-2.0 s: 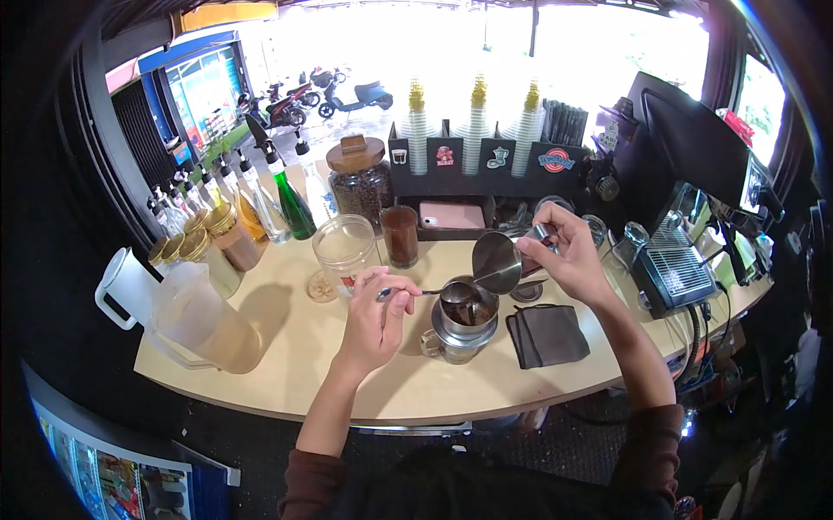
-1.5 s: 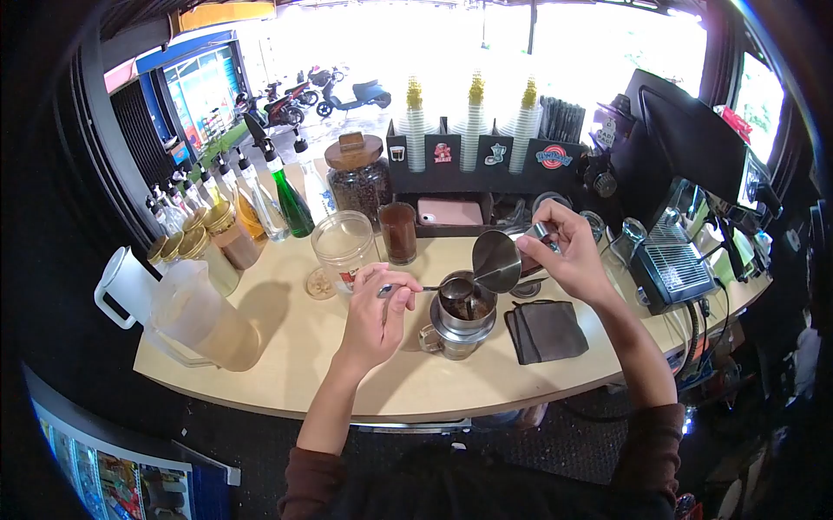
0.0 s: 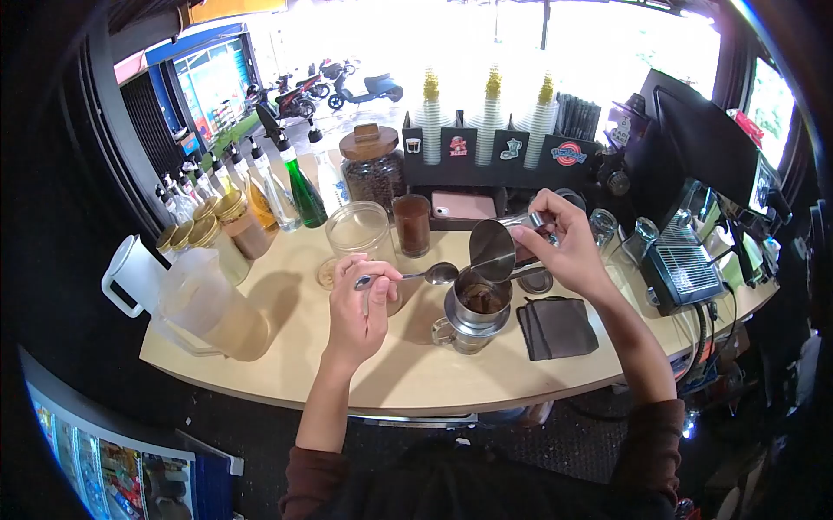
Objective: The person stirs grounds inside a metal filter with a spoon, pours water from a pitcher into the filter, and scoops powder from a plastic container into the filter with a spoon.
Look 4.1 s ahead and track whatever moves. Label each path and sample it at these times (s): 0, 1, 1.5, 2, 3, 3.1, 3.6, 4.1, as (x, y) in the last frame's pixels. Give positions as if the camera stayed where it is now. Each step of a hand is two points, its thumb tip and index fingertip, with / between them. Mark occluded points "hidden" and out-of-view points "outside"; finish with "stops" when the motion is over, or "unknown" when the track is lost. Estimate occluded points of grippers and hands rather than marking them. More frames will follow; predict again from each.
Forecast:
small stainless steel pitcher: (502, 248) (539, 251) (537, 243) (513, 248) (567, 313) (569, 312) (602, 316) (602, 316)
metal spoon: (414, 276) (432, 281) (431, 283) (442, 283) (464, 296) (468, 295) (495, 310) (509, 305)
left hand: (384, 275)/(395, 274) (404, 280)/(414, 279) (403, 282)/(414, 282) (420, 282)/(427, 281) (444, 300)/(455, 288) (449, 299)/(461, 287) (494, 319)/(496, 305) (502, 319)/(467, 275)
right hand: (513, 231)/(532, 228) (551, 237)/(571, 234) (549, 227)/(570, 227) (524, 229)/(543, 226) (594, 297)/(596, 304) (589, 298)/(591, 300) (512, 321)/(501, 300) (517, 305)/(511, 297)

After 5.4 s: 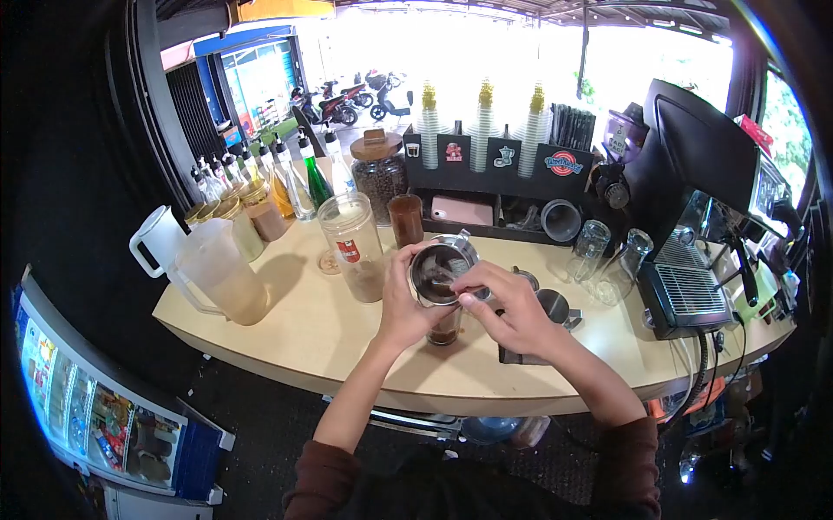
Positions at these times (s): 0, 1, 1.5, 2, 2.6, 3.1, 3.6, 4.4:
metal spoon: (458, 287) (472, 274) (466, 269) (470, 279) (475, 256) (484, 263) (531, 279) (477, 335)
metal drip coffee filter: (440, 272) (442, 270) (444, 268) (443, 269) (447, 271) (438, 264) (431, 257) (429, 258)
left hand: (459, 300)/(421, 246) (447, 304)/(438, 240) (450, 299)/(439, 241) (445, 300)/(435, 241) (452, 304)/(442, 243) (444, 293)/(426, 234) (446, 285)/(420, 226) (445, 283)/(420, 230)
right hand: (464, 299)/(462, 287) (489, 270)/(479, 268) (479, 266)/(469, 263) (478, 275)/(472, 274) (477, 259)/(476, 255) (506, 255)/(501, 257) (551, 286)/(542, 282) (492, 363)/(479, 348)

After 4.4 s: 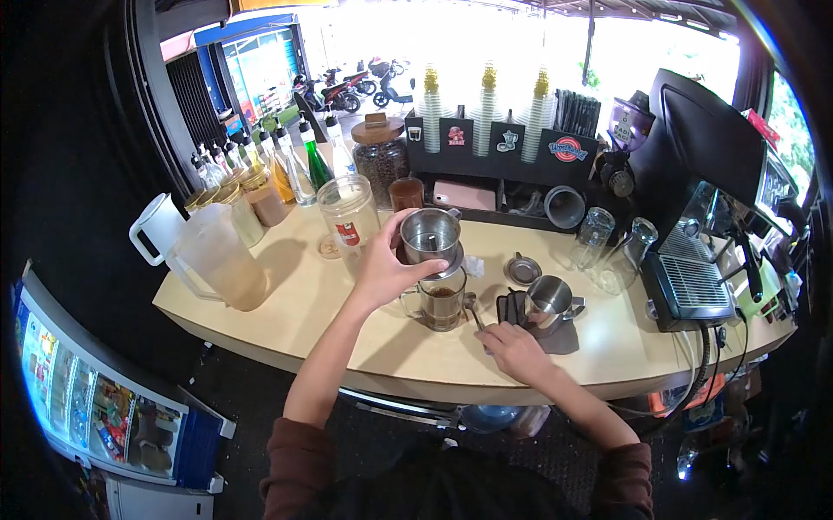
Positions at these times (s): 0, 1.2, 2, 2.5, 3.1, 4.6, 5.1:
small stainless steel pitcher: (547, 303) (547, 303) (516, 253) (441, 178) (430, 176) (543, 275) (555, 303)
left hand: (446, 266)/(420, 212) (442, 284)/(436, 220) (442, 283)/(430, 219) (435, 280)/(428, 217) (436, 281)/(428, 219) (440, 272)/(421, 208) (449, 279)/(429, 222)
right hand: (493, 350)/(479, 334) (581, 294)/(578, 281) (565, 253)/(570, 259) (503, 195)/(522, 191) (477, 184)/(501, 181) (567, 268)/(578, 271) (584, 292)/(583, 302)

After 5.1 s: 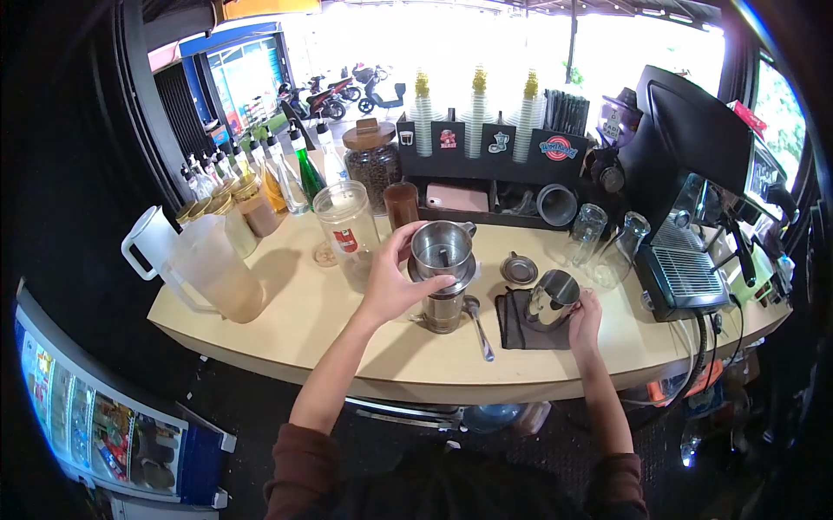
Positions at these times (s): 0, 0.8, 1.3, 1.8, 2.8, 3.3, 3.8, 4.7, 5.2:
clear plastic powder container with red label: (348, 235) (348, 235) (348, 235) (358, 238) (365, 249) (364, 250) (359, 248) (347, 243) (355, 246)
white plastic scoop: hidden hidden hidden (357, 253) (368, 272) (356, 270) (344, 256) (401, 218) (478, 240)
left hand: (451, 280)/(428, 225) (448, 294)/(422, 230) (357, 269)/(316, 238) (357, 287)/(336, 248) (350, 290)/(337, 244) (350, 292)/(336, 245) (348, 292)/(334, 244) (356, 295)/(337, 250) (378, 301)/(359, 262)
right hand: (581, 287)/(581, 297) (589, 291)/(579, 286) (586, 249)/(592, 229) (343, 218)/(343, 214) (370, 264)/(369, 262) (356, 259)/(353, 256) (361, 242)/(361, 242) (419, 225)/(423, 222) (503, 254)/(501, 240)

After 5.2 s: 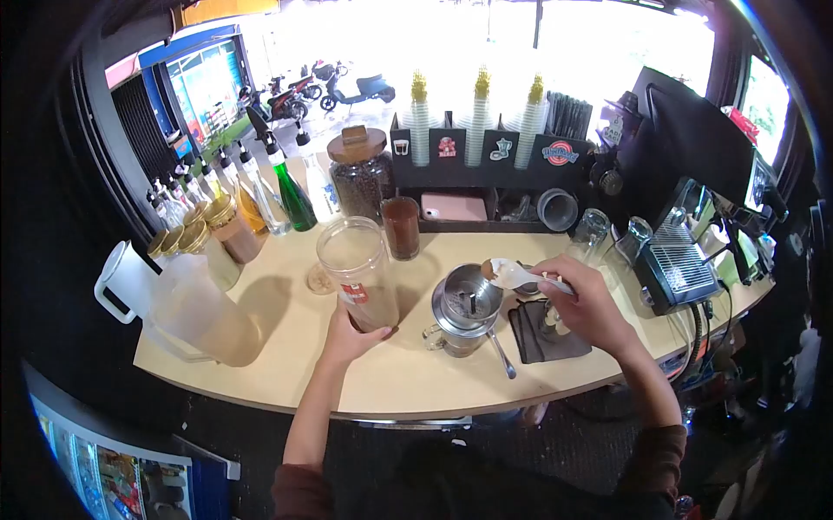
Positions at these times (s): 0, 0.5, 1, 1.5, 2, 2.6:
white plastic scoop: (513, 274) (511, 275) (505, 265) (502, 264) (494, 289) (492, 271)
right hand: (541, 288)/(538, 274) (540, 287)/(535, 274) (535, 278)/(528, 265) (530, 278)/(524, 264) (527, 308)/(515, 288) (525, 301)/(513, 272)

